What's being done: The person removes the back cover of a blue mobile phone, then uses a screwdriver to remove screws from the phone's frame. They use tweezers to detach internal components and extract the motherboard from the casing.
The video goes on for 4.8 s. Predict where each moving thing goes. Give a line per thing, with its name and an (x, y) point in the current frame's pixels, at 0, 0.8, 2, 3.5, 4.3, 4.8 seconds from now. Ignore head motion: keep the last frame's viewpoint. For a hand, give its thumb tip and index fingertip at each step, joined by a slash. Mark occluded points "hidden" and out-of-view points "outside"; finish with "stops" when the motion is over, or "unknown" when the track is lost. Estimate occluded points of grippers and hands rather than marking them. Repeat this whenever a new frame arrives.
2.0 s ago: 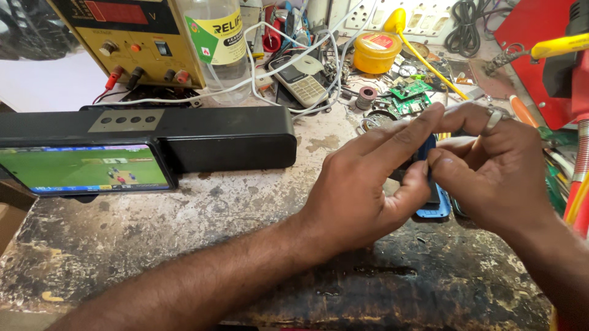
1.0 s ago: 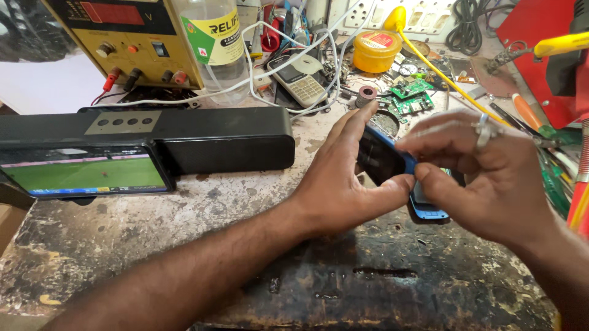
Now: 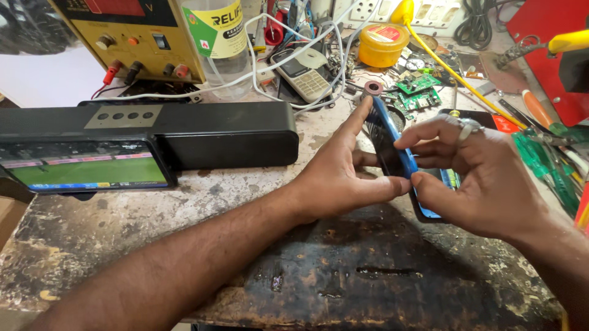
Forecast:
blue phone body with screen and board: (393, 141) (393, 143) (406, 147) (444, 155) (422, 128) (430, 127)
blue phone front cover: (387, 143) (387, 144) (406, 147) (445, 158) (407, 131) (414, 127)
left hand: (403, 188)/(366, 98) (399, 190)/(376, 81) (397, 197)/(390, 92) (391, 199)/(420, 97) (421, 177)/(405, 87) (418, 182)/(406, 101)
right hand: (420, 179)/(403, 146) (411, 178)/(400, 150) (413, 151)/(415, 94) (454, 112)/(460, 99) (423, 141)/(423, 96) (429, 142)/(430, 92)

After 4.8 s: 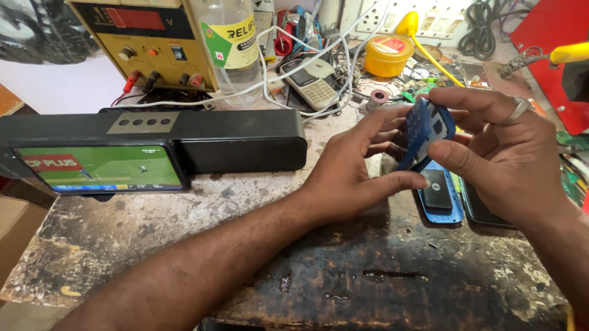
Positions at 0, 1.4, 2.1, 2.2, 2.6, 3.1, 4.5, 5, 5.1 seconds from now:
blue phone body with screen and board: (434, 134) (498, 86) (454, 91) (433, 90) (391, 113) (370, 151) (369, 146) (390, 164) (392, 164)
blue phone front cover: (418, 134) (433, 178) (443, 183) stops
left hand: (424, 188)/(411, 109) (405, 163)/(416, 140) (396, 141)/(403, 125) (377, 118)/(391, 100) (357, 90)/(383, 95) (353, 105)/(384, 118) (351, 108)/(382, 113) (368, 117)/(416, 135) (372, 119)/(417, 137)
right hand: (433, 149)/(435, 100) (574, 65)/(561, 39) (514, 83)/(533, 64) (468, 111)/(506, 76) (387, 179)/(427, 114) (477, 116)/(483, 104) (517, 118)/(512, 121) (506, 121)/(506, 118) (506, 115)/(505, 111)

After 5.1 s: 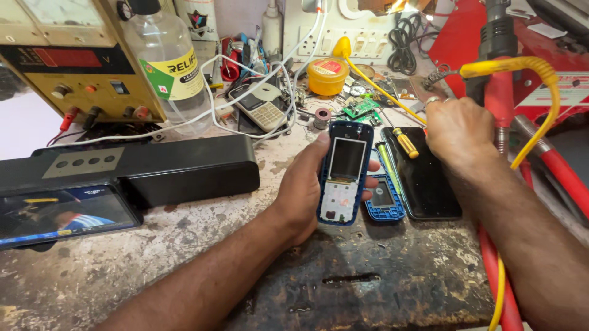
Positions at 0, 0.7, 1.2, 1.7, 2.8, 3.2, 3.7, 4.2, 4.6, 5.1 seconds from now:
blue phone body with screen and board: (345, 173) (346, 183) (351, 181) (341, 188) (338, 198) (337, 192) (327, 181) (327, 182) (330, 181) (349, 206)
long black tweezers: hidden (434, 92) (411, 100) (456, 99) (454, 127) (448, 126) (437, 134) (438, 154) (416, 125) (452, 126)
left hand: (322, 133)/(365, 146) (325, 136)/(367, 155) (326, 131)/(369, 150) (306, 129)/(365, 145) (303, 136)/(347, 143) (300, 133)/(344, 136) (279, 129)/(330, 128) (279, 132)/(330, 130) (282, 124)/(333, 125) (338, 150)/(377, 177)
right hand: (439, 118)/(438, 114) (448, 81)/(464, 66) (395, 110)/(399, 107) (434, 105)/(450, 83) (396, 134)/(420, 119) (400, 124)/(426, 105) (388, 140)/(407, 127) (376, 157)/(404, 142) (390, 125)/(395, 121) (387, 151)/(415, 112)

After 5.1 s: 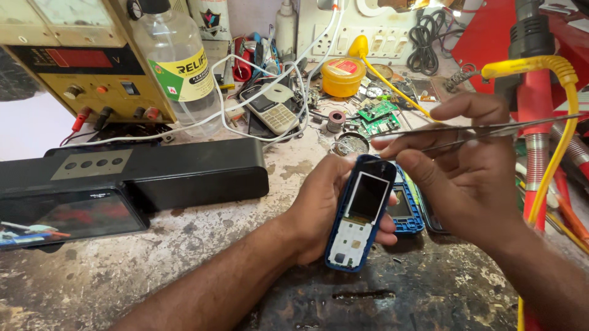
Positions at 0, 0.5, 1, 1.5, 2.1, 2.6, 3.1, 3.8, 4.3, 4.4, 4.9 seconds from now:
blue phone body with screen and board: (362, 213) (362, 203) (361, 207) (362, 214) (364, 213) (365, 212) (364, 214) (354, 165) (339, 135) (344, 134) (341, 121)
long black tweezers: (479, 132) (471, 128) (443, 110) (422, 129) (423, 126) (434, 126) (429, 129) (487, 125) (492, 122) (493, 120) (497, 132)
left hand: (352, 154)/(393, 183) (364, 166)/(393, 181) (359, 171)/(393, 197) (359, 176)/(394, 201) (362, 174)/(399, 199) (364, 177)/(397, 200) (366, 181)/(397, 199) (337, 134)/(366, 132) (330, 121)/(300, 91) (339, 122)/(298, 88) (362, 150)/(336, 91)
right hand: (404, 158)/(437, 116) (405, 157)/(431, 110) (398, 153)/(421, 92) (389, 175)/(396, 130) (387, 169)/(394, 120) (392, 172)/(402, 121) (392, 173)/(397, 123) (430, 143)/(474, 107) (431, 140)/(475, 104) (438, 139)/(486, 105) (439, 141)/(489, 111)

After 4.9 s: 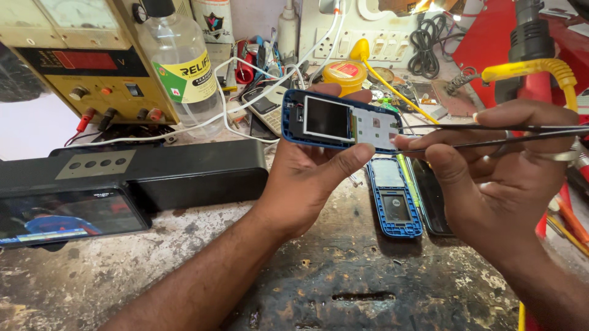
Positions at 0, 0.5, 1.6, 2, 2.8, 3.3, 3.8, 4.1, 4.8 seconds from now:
blue phone body with screen and board: (342, 123) (342, 127) (357, 144) (357, 146) (357, 147) (356, 149) (360, 149) (362, 154) (363, 164)
long black tweezers: (497, 135) (472, 151) (511, 107) (517, 104) (519, 103) (515, 97) (518, 117) (518, 115) (490, 94)
left hand: (363, 152)/(338, 94) (364, 153)/(339, 105) (372, 178)/(362, 116) (371, 178)/(361, 116) (369, 180)/(364, 120) (369, 181)/(365, 123) (373, 183)/(368, 123) (374, 189)/(370, 129) (375, 201)/(377, 141)
right hand: (439, 144)/(489, 114) (423, 157)/(454, 142) (452, 119)/(503, 87) (453, 118)/(503, 86) (455, 119)/(497, 85) (448, 118)/(485, 82) (451, 133)/(502, 102) (439, 140)/(490, 102) (433, 133)/(450, 101)

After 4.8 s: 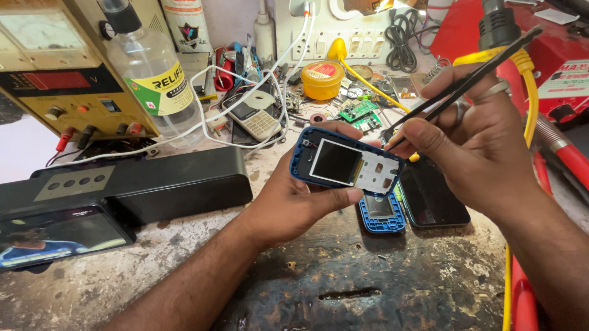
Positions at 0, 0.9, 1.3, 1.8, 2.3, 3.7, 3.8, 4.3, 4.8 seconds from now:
blue phone body with screen and board: (346, 163) (342, 147) (334, 136) (341, 144) (350, 148) (341, 149) (339, 149) (351, 163) (354, 180)
long black tweezers: (465, 85) (446, 107) (396, 131) (388, 125) (397, 118) (376, 127) (375, 126) (459, 115) (493, 90)
left hand: (360, 198)/(358, 139) (353, 177)/(343, 114) (350, 170)/(336, 107) (358, 188)/(348, 121) (358, 189)/(358, 139) (356, 186)/(349, 127) (357, 185)/(350, 128) (358, 192)/(360, 141) (332, 153)/(368, 193)
right hand: (413, 127)/(428, 94) (430, 108)/(418, 125) (370, 183)/(413, 170) (362, 192)/(381, 158) (371, 187)/(390, 155) (364, 196)/(372, 157) (365, 195)/(374, 157) (384, 164)/(422, 147) (450, 101)/(459, 86)

